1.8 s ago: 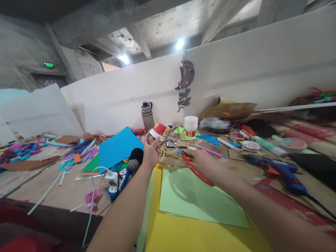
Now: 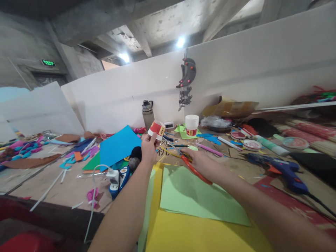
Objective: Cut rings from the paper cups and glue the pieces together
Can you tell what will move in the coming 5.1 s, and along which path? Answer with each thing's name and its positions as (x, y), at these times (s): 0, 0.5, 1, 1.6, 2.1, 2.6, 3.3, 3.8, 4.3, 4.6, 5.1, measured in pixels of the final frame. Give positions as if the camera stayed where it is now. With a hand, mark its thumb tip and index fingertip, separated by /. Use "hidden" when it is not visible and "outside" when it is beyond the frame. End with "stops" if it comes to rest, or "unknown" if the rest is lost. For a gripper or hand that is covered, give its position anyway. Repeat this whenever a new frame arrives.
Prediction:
red and white paper cup: (157, 130) (160, 133) (162, 134) (162, 134) (164, 135) (167, 135) stops
left hand: (158, 132)/(156, 134) (158, 131)/(156, 139) (159, 132)/(159, 139) (157, 133)/(158, 140) (163, 136)/(161, 137) (162, 134)/(162, 139) (164, 134)/(162, 140) (163, 136)/(162, 136) (167, 137)/(164, 138) (166, 136)/(165, 138) (163, 132)/(162, 136)
right hand: (183, 159)/(177, 154) (182, 159)/(178, 157) (182, 158)/(177, 155) (182, 160)/(177, 156) (182, 161)/(180, 161) (182, 160)/(179, 162) (181, 161)/(179, 161) (180, 157)/(180, 160) (181, 157)/(180, 160) (180, 158)/(179, 160) (178, 160)/(176, 160)

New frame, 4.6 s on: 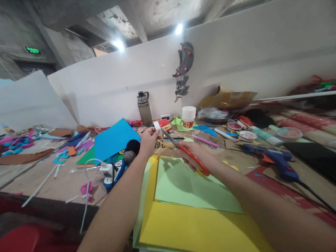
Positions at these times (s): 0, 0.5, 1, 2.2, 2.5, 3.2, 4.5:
left hand: (161, 128)/(160, 130) (157, 125)/(156, 129) (160, 125)/(159, 130) (155, 125)/(155, 128) stops

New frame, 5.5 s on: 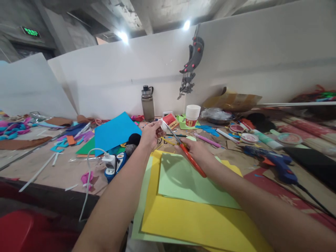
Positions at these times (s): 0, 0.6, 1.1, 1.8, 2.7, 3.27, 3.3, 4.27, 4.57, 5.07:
scissors with red and yellow handles: (184, 148) (185, 148) (185, 149) (186, 149) (188, 145) (188, 144) (188, 144) (190, 144) (192, 143) (192, 142)
left hand: (163, 119)/(163, 122) (165, 119)/(163, 123) (163, 118)/(161, 123) (163, 117)/(161, 124) (166, 119)/(164, 125) (167, 120)/(166, 127) (167, 120)/(166, 127) (166, 118)/(166, 124) (171, 125)/(170, 126) (169, 122)/(167, 122)
right hand: (175, 146)/(176, 147) (176, 146)/(177, 146) (176, 147)/(177, 148) (176, 146)/(176, 145) (175, 144)/(184, 149) (176, 142)/(182, 148) (176, 142)/(182, 148) (179, 137)/(184, 147) (184, 131)/(186, 144) (185, 129)/(184, 141)

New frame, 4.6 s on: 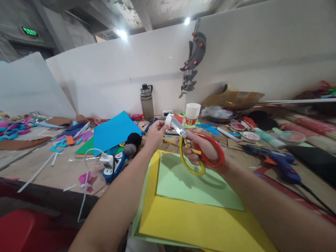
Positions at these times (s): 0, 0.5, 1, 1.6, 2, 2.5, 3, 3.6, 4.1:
red and white paper cup: (173, 122) (171, 124) (167, 123) (162, 121) (163, 120) (162, 120) stops
right hand: (183, 130)/(185, 144) (184, 128)/(183, 141) (187, 127)/(184, 141) (192, 125)/(177, 135) (193, 126)/(180, 137) (194, 126)/(184, 138) (194, 125)/(181, 140) (193, 127)/(178, 138) (193, 130)/(182, 140)

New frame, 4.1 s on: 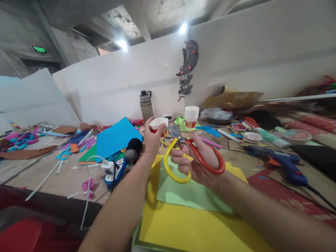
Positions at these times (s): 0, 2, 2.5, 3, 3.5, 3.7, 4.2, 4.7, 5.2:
right hand: (191, 134)/(179, 145) (173, 151)/(177, 151) (173, 150)/(178, 150) (174, 148)/(178, 151) unknown

